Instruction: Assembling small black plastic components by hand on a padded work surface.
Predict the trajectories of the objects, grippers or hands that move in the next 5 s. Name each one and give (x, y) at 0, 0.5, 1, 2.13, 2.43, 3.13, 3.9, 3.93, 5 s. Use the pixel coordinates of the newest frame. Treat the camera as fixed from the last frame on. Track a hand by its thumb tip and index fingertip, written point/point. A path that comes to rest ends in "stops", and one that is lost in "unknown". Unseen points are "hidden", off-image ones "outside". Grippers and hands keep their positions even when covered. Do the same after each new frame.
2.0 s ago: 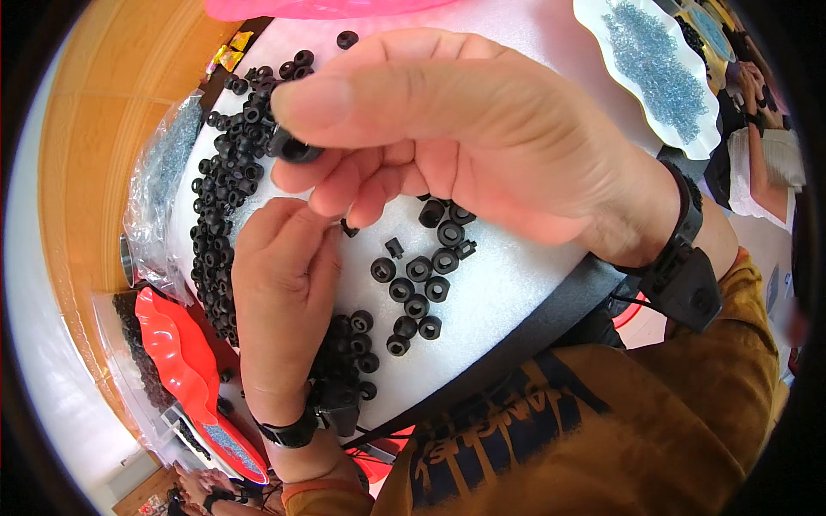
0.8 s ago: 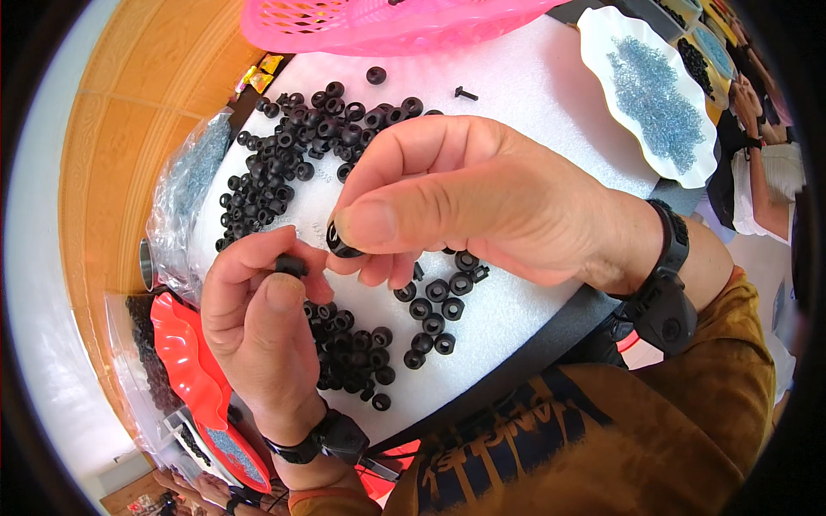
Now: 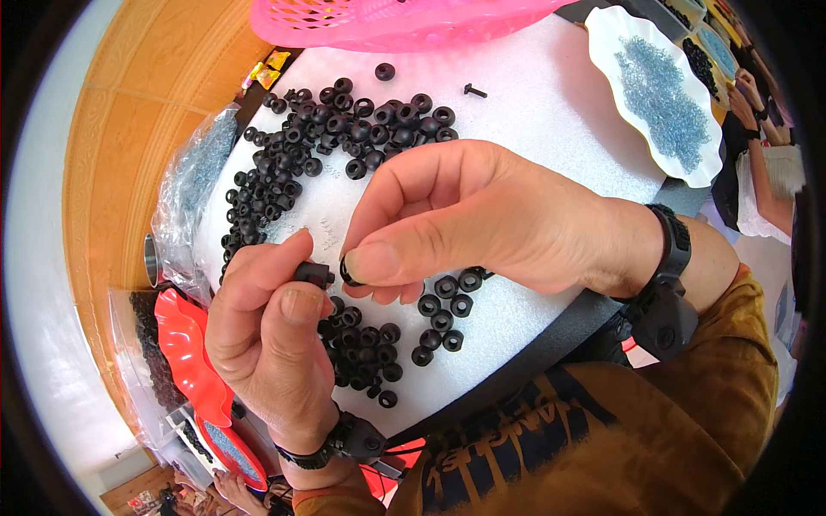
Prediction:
black plastic ball shell: (351, 271) (359, 283) (352, 285) (353, 271) (357, 268) (362, 275) (372, 270) (372, 270) (358, 296)
black plastic plunger: (314, 275) (331, 275) (316, 279) (332, 260) (342, 258) (346, 255) (350, 251) (349, 251) (337, 280)
left hand: (291, 296)/(285, 238) (307, 293)/(300, 240) (298, 299)/(298, 245) (365, 285)/(308, 225) (367, 273)/(321, 222) (373, 282)/(333, 228) (381, 278)/(336, 223) (381, 277)/(334, 222) (375, 285)/(323, 245)
right hand: (364, 252)/(352, 255) (358, 263)/(354, 269) (356, 266)/(355, 273) (359, 244)/(351, 251) (365, 238)/(366, 257) (370, 265)/(354, 259) (378, 245)/(376, 264) (374, 247)/(370, 261) (357, 277)/(371, 328)

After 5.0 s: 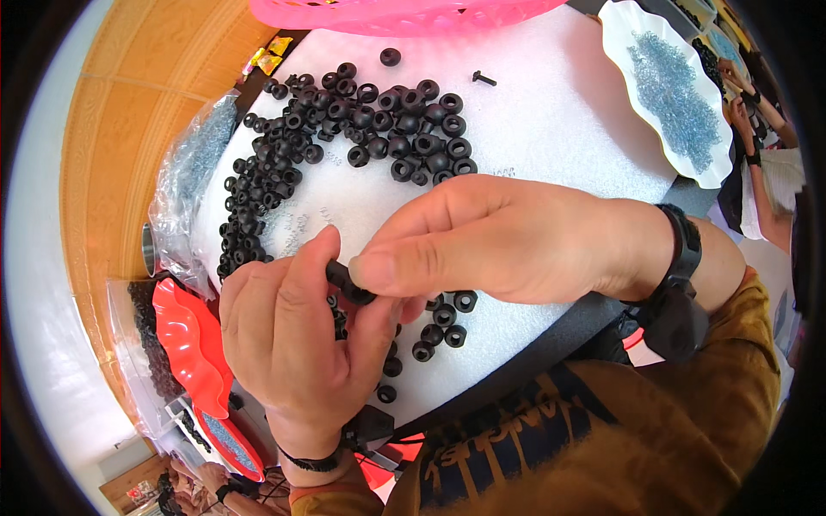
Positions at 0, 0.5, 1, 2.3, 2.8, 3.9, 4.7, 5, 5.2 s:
black plastic ball shell: (359, 289) (353, 292) (351, 295) (315, 293) hidden hidden hidden hidden hidden
black plastic plunger: (337, 272) (337, 280) hidden (288, 288) hidden hidden hidden hidden hidden
black plastic ball shell: hidden hidden hidden hidden hidden (350, 180) (350, 239) (368, 159) (375, 149)
left hand: (377, 277)/(322, 234) (378, 278)/(324, 247) (371, 268)/(335, 245) (254, 291)/(281, 267) outside (355, 188)/(341, 177) (331, 263)/(322, 258) (362, 280)/(356, 267) (343, 270)/(334, 254)
right hand: (358, 270)/(372, 324) (365, 278)/(358, 316) (353, 272)/(380, 327) (352, 210)/(349, 286) (415, 54)/(400, 123) (401, 126)/(404, 160) (366, 237)/(336, 222) (386, 155)/(367, 159) (396, 143)/(376, 143)

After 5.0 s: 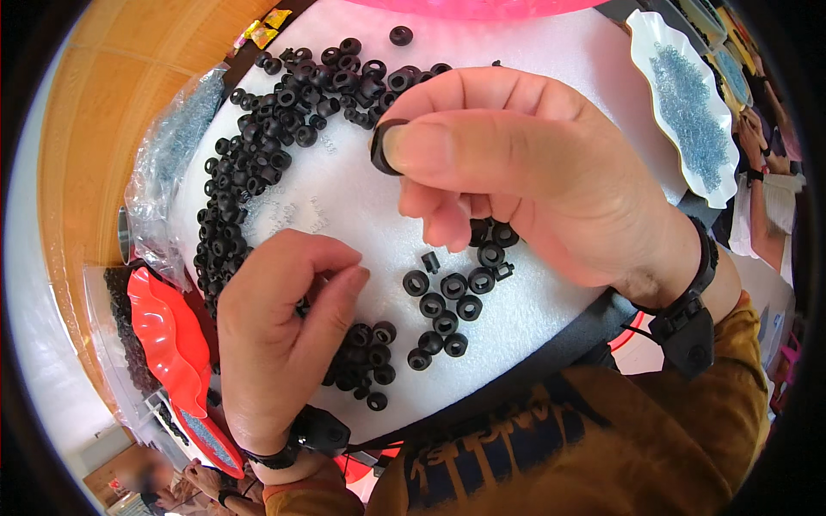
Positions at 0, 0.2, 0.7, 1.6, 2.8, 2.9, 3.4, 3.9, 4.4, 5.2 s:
black plastic ball shell: (388, 147) (396, 136) (400, 155) (365, 244) (378, 228) (360, 228) (362, 235) (372, 249) (369, 269) (371, 272)
small metal spring: hidden hidden hidden hidden hidden (344, 226) (350, 230) (356, 252) (354, 271) hidden
black plastic plunger: hidden hidden hidden hidden hidden hidden hidden hidden (321, 266) (340, 277)
left hand: (359, 282)/(353, 268) (337, 270)/(329, 252) (281, 249)/(277, 231) (308, 224)/(307, 212) (384, 313)/(351, 211) (356, 292)/(307, 187) (413, 285)/(416, 267) (374, 279)/(364, 256) (308, 280)/(297, 243) (332, 287)/(315, 252)
right hand: (417, 145)/(383, 147) (427, 131)/(394, 129) (432, 140)/(392, 148) (383, 241)/(351, 232) (392, 256)/(351, 225) (385, 243)/(346, 212) (396, 255)/(355, 222) (402, 289)/(352, 235) (393, 306)/(359, 261) (395, 305)/(380, 267)

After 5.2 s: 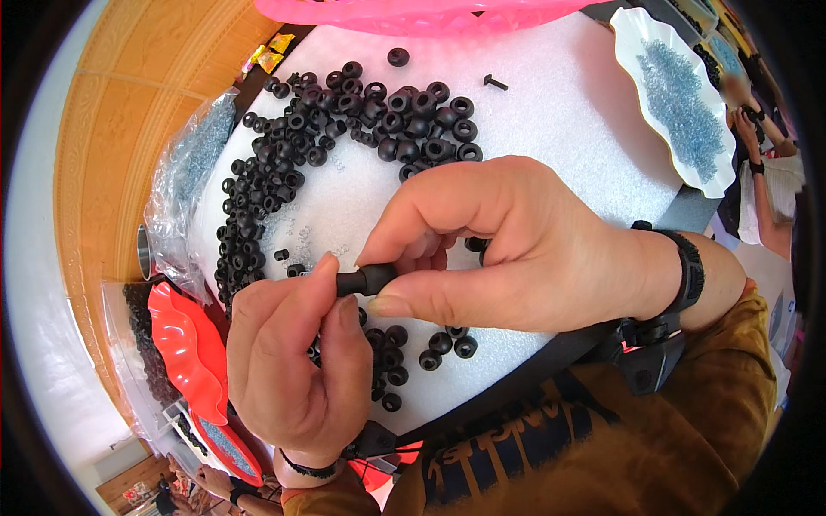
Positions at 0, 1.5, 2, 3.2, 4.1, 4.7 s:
black plastic ball shell: (377, 279) (392, 283) (429, 274) (399, 294) (399, 281) (398, 288)
left hand: (342, 294)/(325, 262) (382, 288)/(346, 260) (413, 283)/(371, 261) (390, 282)/(351, 264) (399, 280)/(361, 259) (406, 293)/(356, 297)
right hand: (399, 307)/(384, 274) (408, 296)/(385, 270) (429, 278)/(405, 250) (416, 307)/(386, 273) (419, 295)/(384, 286) (408, 310)/(385, 304)

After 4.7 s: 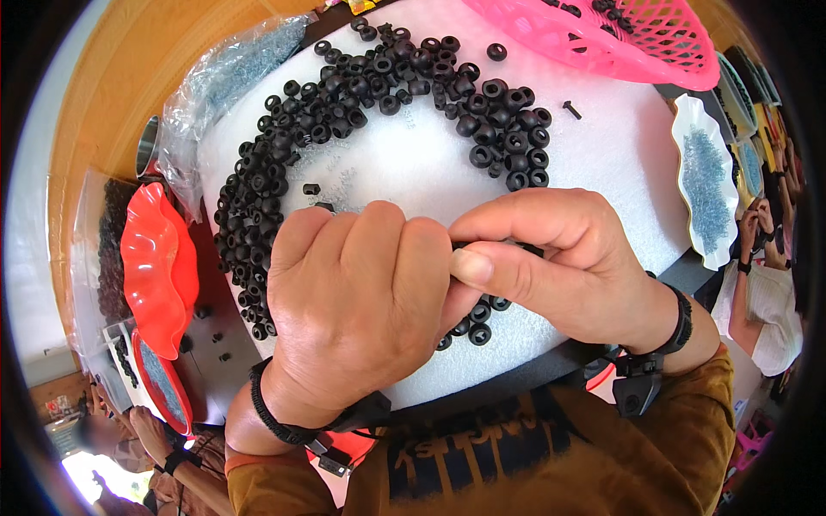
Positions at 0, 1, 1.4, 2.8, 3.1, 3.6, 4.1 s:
black plastic ball shell: (458, 250) (472, 291) (489, 255) (452, 245) outside hidden hidden
black plastic plunger: hidden hidden hidden (441, 232) outside hidden hidden
left hand: (452, 261)/(405, 249) (472, 291)/(407, 271) (451, 251)/(426, 239) (467, 281)/(443, 223) (395, 283)/(358, 232) (284, 184)/(269, 189) (385, 117)/(393, 87)
right hand: (475, 271)/(444, 261) (492, 309)/(469, 291) (485, 245)/(449, 247) (481, 249)/(450, 262) outside (517, 54)/(478, 79) (526, 60)/(489, 75)

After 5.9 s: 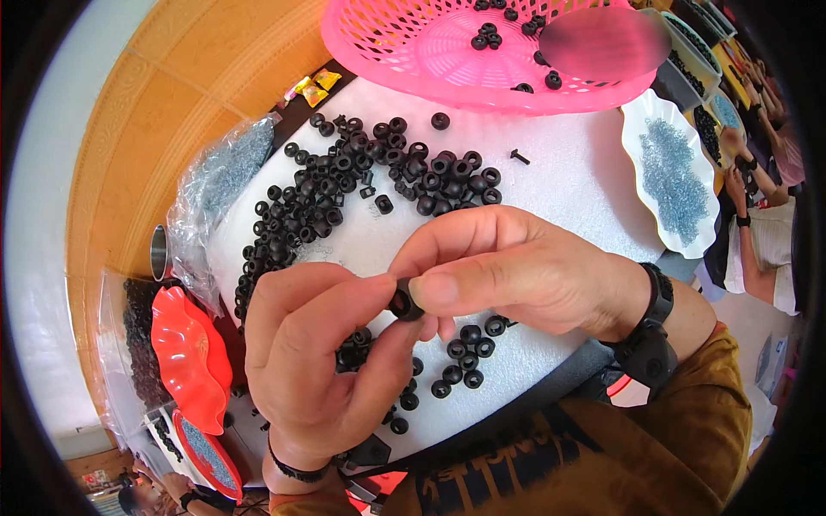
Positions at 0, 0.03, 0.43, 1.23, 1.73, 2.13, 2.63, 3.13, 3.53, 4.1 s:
black plastic ball shell: (405, 301) (408, 302) (434, 232) (450, 211) (432, 240) (441, 188) (440, 195) (408, 271) (406, 281) (403, 274)
black plastic plunger: (368, 192) (368, 192) (368, 192) (371, 189) (372, 263) (397, 267) hidden hidden hidden hidden
left hand: (389, 318)/(376, 278) (388, 318)/(375, 278) (186, 301)/(181, 275) (360, 204)/(357, 191) (358, 279)/(351, 262) (371, 274)/(364, 262) (372, 220)/(364, 210) (364, 285)/(347, 256) (369, 291)/(360, 268) (374, 300)/(357, 280)
right hand: (426, 282)/(391, 299) (428, 282)/(392, 297) (452, 202)/(436, 262) (482, 186)/(440, 213) (461, 228)/(418, 244) (470, 159)/(436, 193) (467, 173)/(437, 203) (427, 270)/(404, 265) (431, 287)/(399, 272) (430, 273)/(389, 266)

